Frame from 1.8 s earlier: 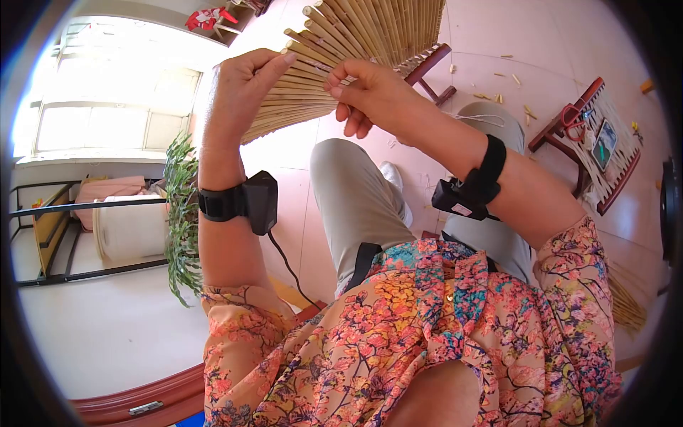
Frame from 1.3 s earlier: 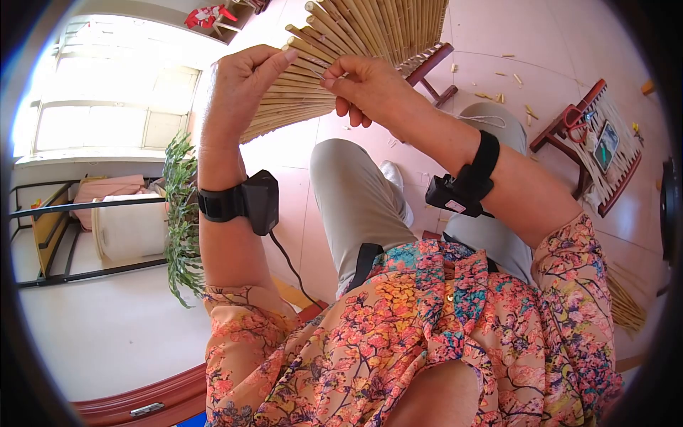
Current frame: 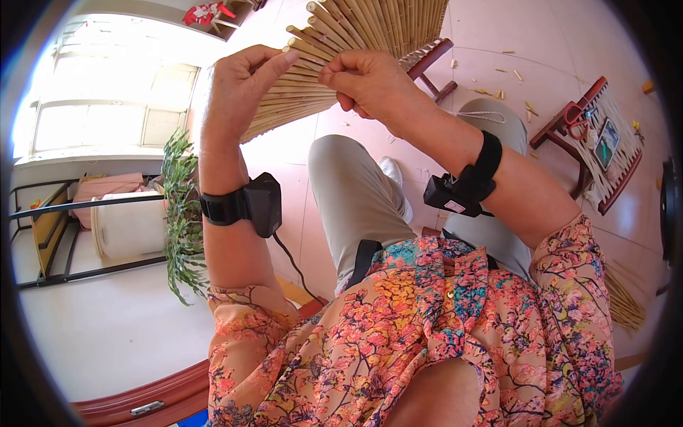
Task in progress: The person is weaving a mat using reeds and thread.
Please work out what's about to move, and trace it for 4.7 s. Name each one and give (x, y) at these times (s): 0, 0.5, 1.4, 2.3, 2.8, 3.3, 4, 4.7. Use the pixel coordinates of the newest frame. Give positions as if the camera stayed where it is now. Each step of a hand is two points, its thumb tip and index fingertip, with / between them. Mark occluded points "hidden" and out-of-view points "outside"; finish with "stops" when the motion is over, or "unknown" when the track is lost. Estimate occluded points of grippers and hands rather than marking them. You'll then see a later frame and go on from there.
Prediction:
woven reed mat: (348, 44) (349, 44) (384, 47) (371, 122) (359, 127) (339, 118) (347, 111) (352, 129)
needle with white thread: (318, 76) (319, 76) (341, 100) (395, 176) (381, 166) (363, 154) (358, 149) (380, 170)
left hand: (293, 54)/(288, 63) (294, 54)/(289, 63) (322, 90)/(310, 90) (370, 184)/(357, 162) (372, 187)/(355, 161) (328, 170)/(320, 146) (335, 170)/(325, 142) (366, 190)/(343, 158)
right hand: (322, 77)/(322, 81) (323, 78)/(323, 82) (349, 101)/(349, 110) (398, 175)/(397, 177) (402, 169)/(400, 166) (368, 153)/(364, 157) (368, 148)/(364, 153) (390, 168)/(384, 170)

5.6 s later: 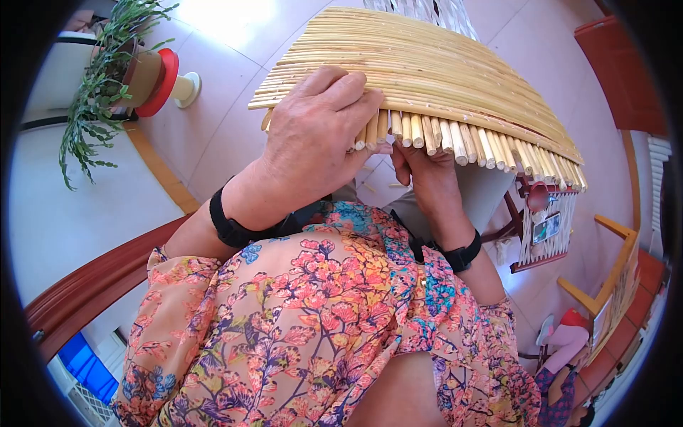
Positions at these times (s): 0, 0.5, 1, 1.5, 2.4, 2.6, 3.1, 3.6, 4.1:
woven reed mat: (418, 73) (423, 74) (420, 72) (425, 74) (434, 78) (436, 78) (439, 79) (444, 87) (434, 85)
needle with white thread: (390, 126) (389, 127) (389, 128) hidden hidden hidden (413, 100) hidden hidden
right hand: (396, 135)/(392, 137) (396, 128)/(392, 126) (399, 127)/(395, 117) (397, 144)/(402, 114) (412, 129)/(407, 125) (408, 125)/(406, 119) (418, 121)/(413, 110) (432, 128)/(426, 119) (424, 129)/(423, 115)

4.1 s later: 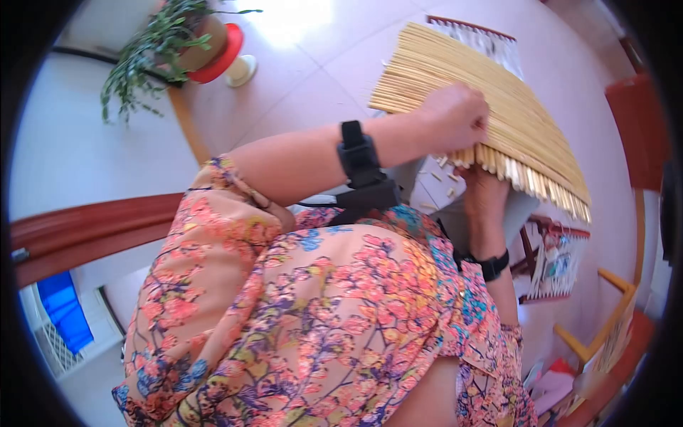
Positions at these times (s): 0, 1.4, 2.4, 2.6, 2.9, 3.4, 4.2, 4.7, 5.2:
left hand: (479, 130)/(473, 123) (472, 137)/(469, 128) (481, 136)/(477, 127) (484, 136)/(478, 128) (480, 126)/(476, 118) (460, 137)/(473, 133) (462, 140)/(470, 140) (460, 137)/(470, 138) (458, 129)/(470, 131)
right hand: (476, 149)/(476, 136) (468, 151)/(467, 144) (487, 156)/(476, 142) (495, 182)/(489, 165) (542, 186)/(535, 180) (477, 136)/(479, 128) (481, 140)/(487, 138) stops

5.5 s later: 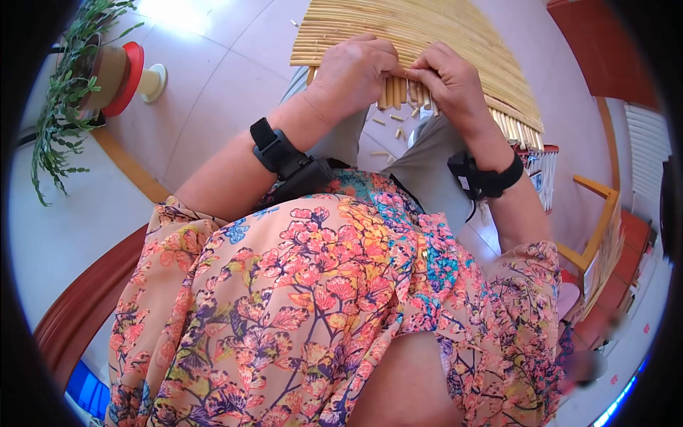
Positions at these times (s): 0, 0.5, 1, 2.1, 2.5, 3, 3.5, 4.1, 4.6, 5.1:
woven reed mat: (416, 34) (441, 28) (443, 38) (439, 26) (436, 36) (436, 47) (428, 27) (424, 32) (434, 37) (446, 42)
needle with white thread: (404, 72) (435, 62) hidden (425, 58) (442, 51) (464, 41) (477, 57) (633, 147) hidden hidden
left hand: (385, 68)/(397, 70) (429, 68)/(419, 58) (432, 59)/(428, 54) (424, 55)/(422, 53) outside (445, 27)/(427, 28) (429, 70)/(417, 35) (391, 88)/(415, 64) unknown
right hand: (416, 71)/(422, 67) (442, 69)/(435, 49) (437, 67)/(445, 53) (427, 65)/(434, 53) (430, 66)/(433, 55) (455, 41)/(446, 24) (480, 55)/(473, 50) unknown

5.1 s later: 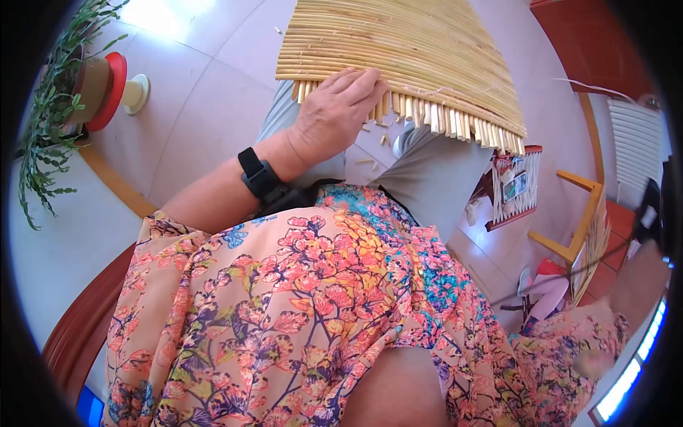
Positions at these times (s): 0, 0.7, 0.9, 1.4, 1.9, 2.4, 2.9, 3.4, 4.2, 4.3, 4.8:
woven reed mat: (401, 53) (388, 51) (389, 52) (390, 50) (388, 52) stops
needle with white thread: hidden (413, 74) (421, 73) (406, 88) (398, 80) (425, 61) (422, 74) (415, 77) stops
left hand: (362, 108)/(388, 84) (365, 111)/(386, 83) (372, 117)/(386, 84) (367, 112)/(383, 85) (366, 116)/(382, 91) (375, 119)/(386, 91) (372, 116)/(381, 93) (373, 114)/(382, 92) (373, 115)/(380, 93) stops

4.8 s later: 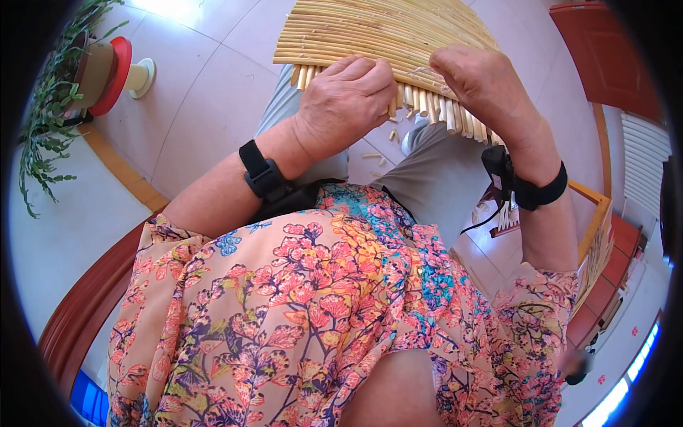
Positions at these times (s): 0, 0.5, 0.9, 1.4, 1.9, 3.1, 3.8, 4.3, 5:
woven reed mat: (397, 38) (396, 40) (397, 41) (399, 37) (406, 16) (453, 9) (464, 78) (448, 80) (465, 81)
needle with white thread: (429, 66) (424, 63) (418, 64) (417, 63) (417, 18) hidden hidden hidden hidden
left hand: (382, 102)/(388, 88) (379, 98)/(386, 89) (380, 103)/(390, 84) (381, 102)/(391, 82) (362, 54)/(370, 42) unknown
right hand: (446, 65)/(448, 67) (442, 61)/(443, 60) (437, 61)/(436, 60) (432, 60)/(432, 58) (469, 119)/(479, 58) (481, 111)/(481, 99) (491, 182)/(497, 158) (562, 86)/(559, 64) (533, 61)/(528, 52)

